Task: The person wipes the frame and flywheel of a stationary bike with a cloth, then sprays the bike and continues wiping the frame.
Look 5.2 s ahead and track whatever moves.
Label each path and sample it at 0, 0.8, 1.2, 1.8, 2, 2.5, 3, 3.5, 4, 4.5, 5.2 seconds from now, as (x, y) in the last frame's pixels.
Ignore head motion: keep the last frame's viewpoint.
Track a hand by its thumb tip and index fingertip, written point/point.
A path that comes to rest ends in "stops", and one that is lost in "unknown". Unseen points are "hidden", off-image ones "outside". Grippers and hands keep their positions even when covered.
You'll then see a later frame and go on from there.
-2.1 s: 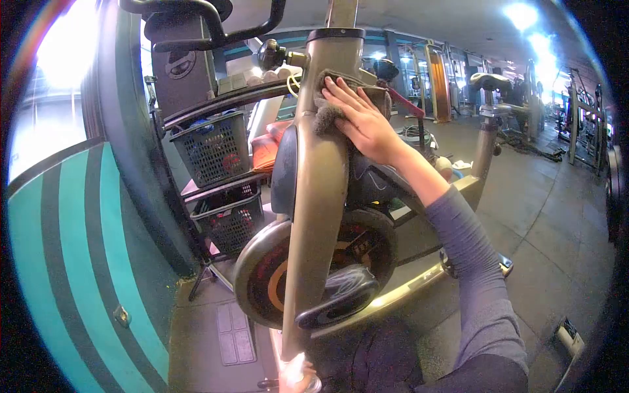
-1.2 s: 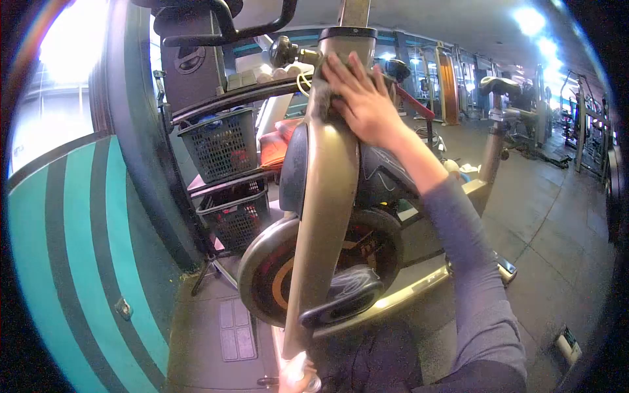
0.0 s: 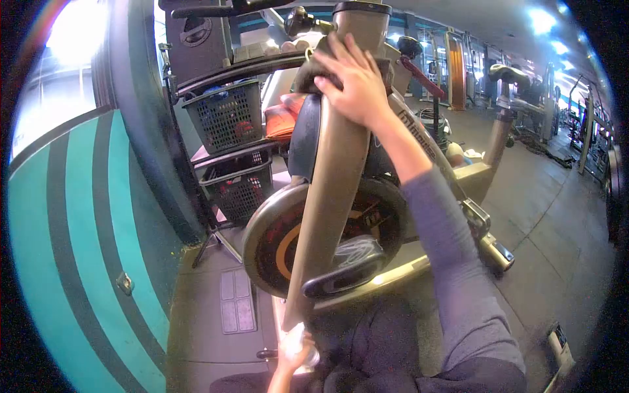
gray cleaning cloth: (329, 71) (320, 275) (344, 220) (342, 227) (348, 223) (348, 205) (344, 205) (332, 202) (333, 203) (336, 207) (335, 214)
clear spray bottle with white nozzle: (301, 349) (293, 382) outside outside outside (311, 314) (358, 297) (390, 326) (398, 327) (394, 314) (389, 307)
left hand: (307, 343)/(303, 326) (293, 374)/(287, 353) outside/(270, 392) outside/(267, 377) outside/(278, 364) (309, 318)/(315, 281) (360, 311)/(369, 262) (395, 332)/(395, 287) (404, 332)/(398, 286) (398, 318)/(394, 277) (392, 312)/(390, 269)
right hand: (319, 79)/(323, 45) (321, 272)/(318, 261) (323, 196)/(327, 189) (310, 208)/(318, 202) (318, 209)/(321, 202) (331, 210)/(330, 197) (324, 217)/(330, 201) (319, 217)/(330, 194) (320, 215)/(330, 191) (322, 221)/(325, 194) (330, 227)/(334, 205)

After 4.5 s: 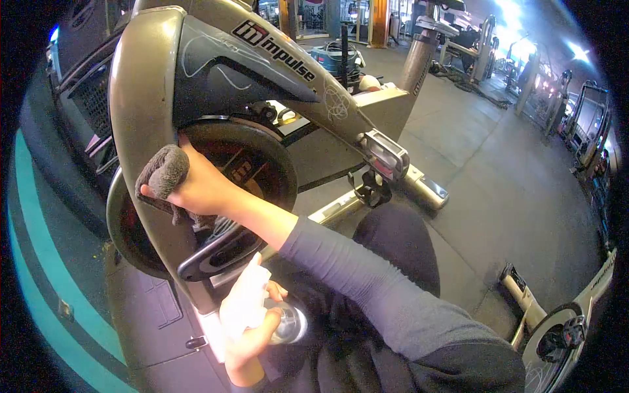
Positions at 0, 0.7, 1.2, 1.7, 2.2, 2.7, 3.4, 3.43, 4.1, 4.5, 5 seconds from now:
gray cleaning cloth: (165, 175) (170, 183) (276, 198) (288, 204) (289, 158) (327, 86) (321, 92) (322, 93) (314, 91) (314, 88) (339, 233)
clear spray bottle with white nozzle: (269, 310) (259, 301) (269, 289) (282, 277) (276, 275) (277, 259) (276, 234) (278, 239) (315, 273) (337, 278) (324, 261)
left hand: (278, 313)/(258, 258) (267, 305)/(250, 247) (272, 290)/(259, 235) (287, 281)/(274, 225) (283, 279)/(273, 222) (287, 262)/(274, 207) (282, 239)/(261, 187) (282, 243)/(263, 193) (313, 263)/(300, 218) (331, 270)/(313, 232) (323, 252)/(294, 208)
right hand: (144, 199)/(152, 161) (163, 203)/(170, 171) (292, 214)/(274, 174) (293, 204)/(278, 199) (310, 153)/(291, 137) (327, 60)/(320, 70) (323, 74)/(322, 72) (322, 72)/(321, 72) (320, 62)/(313, 71) (325, 63)/(315, 62) (354, 238)/(355, 222)

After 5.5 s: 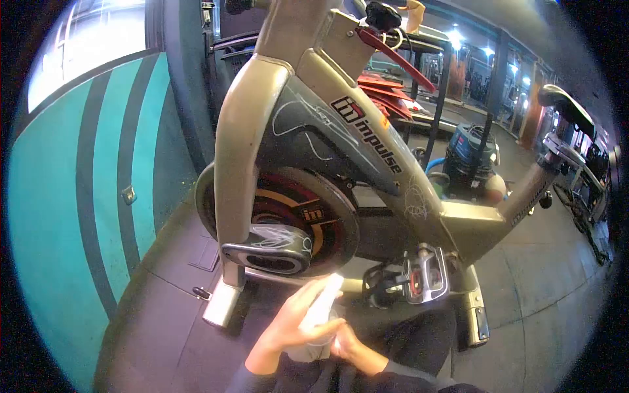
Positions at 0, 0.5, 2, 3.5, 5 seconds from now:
gray cleaning cloth: (310, 352) (333, 327) (307, 104) (368, 160) (329, 128)
clear spray bottle with white nozzle: (317, 316) (313, 275) (328, 342) (333, 335) (329, 335)
left hand: (340, 321)/(335, 279) (325, 268)/(323, 240) (339, 339)/(341, 328) (346, 332)/(346, 320) (340, 332)/(342, 318)
right hand: (329, 314)/(315, 314) (346, 307)/(339, 303) (316, 137)/(279, 87) (365, 171)/(353, 149) (336, 146)/(312, 120)

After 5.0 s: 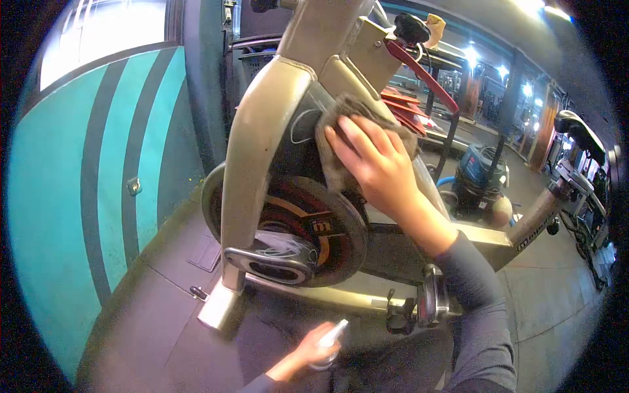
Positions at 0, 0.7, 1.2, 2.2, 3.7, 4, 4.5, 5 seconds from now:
gray cleaning cloth: (349, 140) (333, 109) (366, 167) (358, 153) (329, 111) (366, 163) (381, 161) (368, 177)
right hand: (355, 159)/(332, 130) (342, 122)/(330, 90) (377, 177)/(362, 150) (365, 165)/(353, 141) (351, 122)/(318, 91) (376, 174)/(355, 148) (388, 162)/(364, 128) (375, 185)/(360, 161)

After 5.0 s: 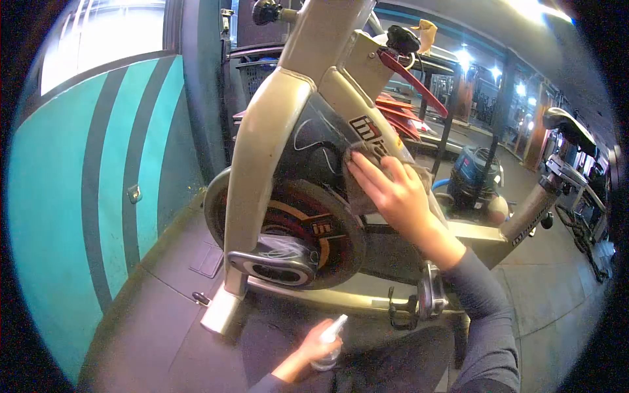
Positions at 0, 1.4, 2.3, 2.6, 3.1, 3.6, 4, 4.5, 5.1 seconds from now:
gray cleaning cloth: (366, 179) (350, 146) (354, 145) (340, 154) (402, 202) (355, 155) (405, 213) (339, 137) (406, 215)
right hand: (372, 186)/(357, 164) (365, 150)/(339, 118) (369, 150)/(343, 116) (353, 158)/(333, 134) (407, 205)/(392, 183) (363, 164)/(349, 140) (405, 221)/(395, 204) (351, 143)/(332, 119) (412, 225)/(400, 202)

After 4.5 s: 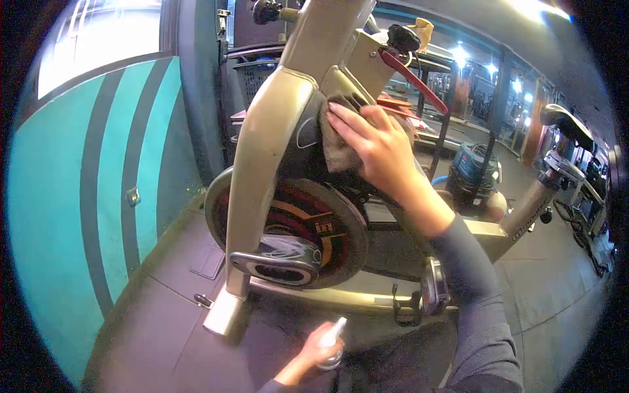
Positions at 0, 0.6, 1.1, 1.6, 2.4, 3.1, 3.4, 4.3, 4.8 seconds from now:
gray cleaning cloth: (342, 136) (409, 212) (373, 166) (410, 207) (409, 215) (409, 217) (440, 229) (309, 131) (319, 174)
clear spray bottle with white nozzle: (331, 345) (331, 348) (333, 346) (334, 349) (331, 346) (333, 344) (326, 308) (290, 326) (296, 332)
left hand: (341, 343)/(341, 331) (342, 344)/(343, 335) (342, 345)/(343, 335) (344, 347)/(344, 337) (342, 344)/(341, 336) (343, 340)/(346, 328) (331, 300)/(330, 264) (299, 323)/(301, 306) (305, 330)/(308, 319)
right hand: (354, 141)/(335, 117) (414, 222)/(402, 199) (379, 173)/(362, 151) (417, 217)/(403, 191) (413, 216)/(402, 194) (418, 226)/(402, 198) (449, 244)/(435, 211) (323, 132)/(308, 107) (325, 170)/(309, 155)

